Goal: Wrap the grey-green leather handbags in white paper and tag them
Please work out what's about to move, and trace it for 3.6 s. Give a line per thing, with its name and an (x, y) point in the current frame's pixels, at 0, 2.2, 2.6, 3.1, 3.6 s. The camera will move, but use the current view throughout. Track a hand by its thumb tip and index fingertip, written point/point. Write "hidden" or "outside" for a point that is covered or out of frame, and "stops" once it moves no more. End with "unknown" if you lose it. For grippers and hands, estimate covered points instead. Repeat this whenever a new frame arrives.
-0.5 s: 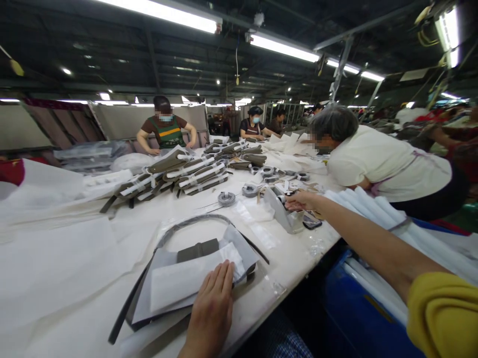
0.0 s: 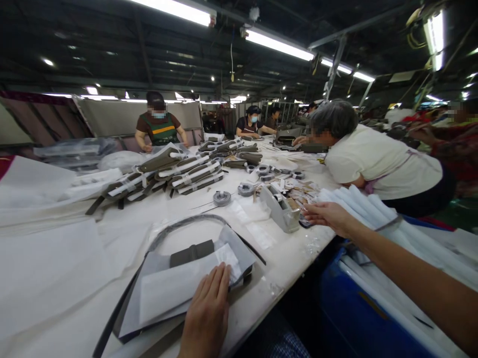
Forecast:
right hand: (301, 206)/(303, 211) (310, 224)/(306, 225) (308, 244)/(301, 241) (250, 267)/(256, 262) (233, 267)/(235, 262)

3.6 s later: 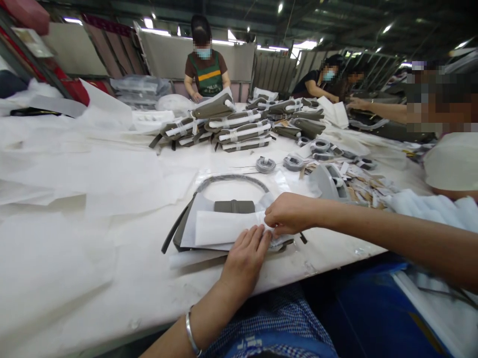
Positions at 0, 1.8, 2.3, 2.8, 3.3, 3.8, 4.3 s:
grey-green leather handbag with white paper wrapping: (232, 222) (232, 222) (232, 222) (232, 222) (245, 218) (241, 220) (232, 208)
narrow translucent white paper strip: (270, 227) (261, 218) (260, 212) (268, 221) (274, 217) (277, 221) (251, 200)
right hand: (275, 233)/(277, 229) (255, 219)/(247, 202) (253, 210)/(246, 200) (268, 250)/(261, 225) (286, 237)/(273, 223) (276, 258)/(274, 252) (290, 221)/(284, 212)

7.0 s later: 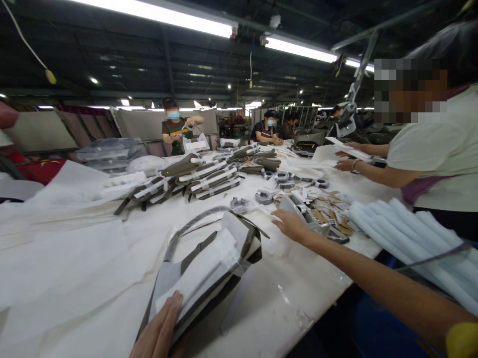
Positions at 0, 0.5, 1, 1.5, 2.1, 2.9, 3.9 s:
grey-green leather handbag with white paper wrapping: hidden hidden (206, 267) (208, 268) (210, 270) (209, 270) (188, 265)
narrow translucent white paper strip: hidden hidden (230, 251) (231, 253) (231, 252) (231, 255) (207, 245)
narrow translucent white paper strip: (272, 226) (269, 224) (278, 256) (279, 240) (295, 264) (298, 305) (266, 331)
right hand: (274, 221)/(269, 216) (266, 216)/(268, 213) (274, 227)/(269, 224) (300, 239)/(288, 240) (295, 258)/(287, 248) (316, 340)/(299, 334) (229, 291)/(230, 260)

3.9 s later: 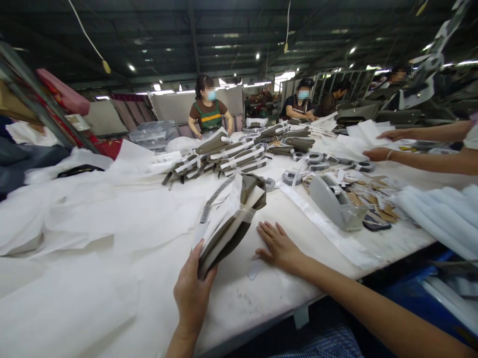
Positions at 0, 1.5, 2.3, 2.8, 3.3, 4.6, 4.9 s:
grey-green leather handbag with white paper wrapping: (228, 219) (270, 245) stops
narrow translucent white paper strip: (240, 209) hidden hidden (305, 239) stops
narrow translucent white paper strip: (288, 285) (240, 224) (241, 218) (250, 255) (246, 260) (249, 280) (254, 290)
left hand: (210, 262)/(198, 243) (260, 288)/(269, 269) (256, 285)/(267, 267) (258, 288)/(265, 267) (256, 289)/(252, 268) (255, 290)/(262, 270) (255, 289)/(261, 269)
right hand: (256, 251)/(256, 229) (232, 218)/(238, 214) (228, 217)/(228, 201) (261, 259)/(248, 266) (266, 289)/(253, 288) (287, 293)/(272, 286) (271, 328)/(258, 320)

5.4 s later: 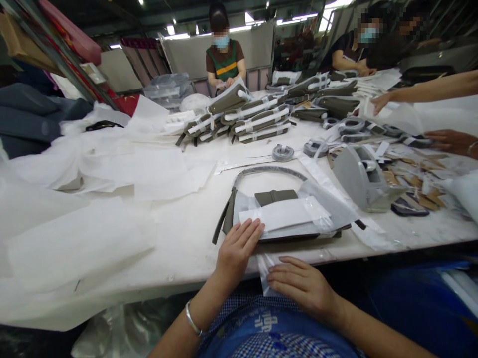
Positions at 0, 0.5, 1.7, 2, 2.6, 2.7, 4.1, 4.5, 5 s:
narrow translucent white paper strip: (267, 271) (263, 275) (250, 220) stops
left hand: (251, 241)/(264, 227) (251, 239)/(264, 227) (249, 240)/(261, 229) (246, 240)/(258, 224) (246, 239)/(258, 223) (245, 239)/(257, 224) (247, 238)/(254, 222) (248, 244)/(254, 215) (251, 245)/(249, 210)
right hand: (280, 290)/(271, 288) (275, 283)/(261, 282) (257, 216)/(259, 217) (256, 213)/(257, 212) (373, 166)/(377, 176) (367, 166)/(374, 173) (448, 230)/(419, 223) (321, 242)/(321, 241) (267, 232)/(273, 227)

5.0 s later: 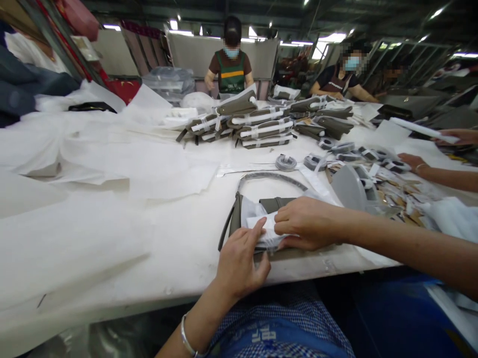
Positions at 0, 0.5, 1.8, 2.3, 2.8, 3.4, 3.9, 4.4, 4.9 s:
grey-green leather handbag with white paper wrapping: (281, 219) (281, 219) (281, 219) (281, 219) (281, 219) (281, 219) (289, 221) (287, 221) (267, 213)
left hand: (264, 256)/(265, 219) (266, 246)/(258, 218) (266, 249)/(275, 240) (264, 248)/(274, 238) (265, 250)/(276, 240) (267, 252)/(279, 242) (258, 223)/(262, 215) (244, 193)/(241, 194) (241, 188)/(194, 157)
right hand: (282, 243)/(288, 237) (269, 234)/(266, 232) (253, 193)/(255, 190) (255, 214)/(249, 202) (257, 218)/(251, 194) (260, 198)/(255, 195) (297, 237)/(290, 217) (342, 234)/(350, 220) (320, 173)/(313, 168)

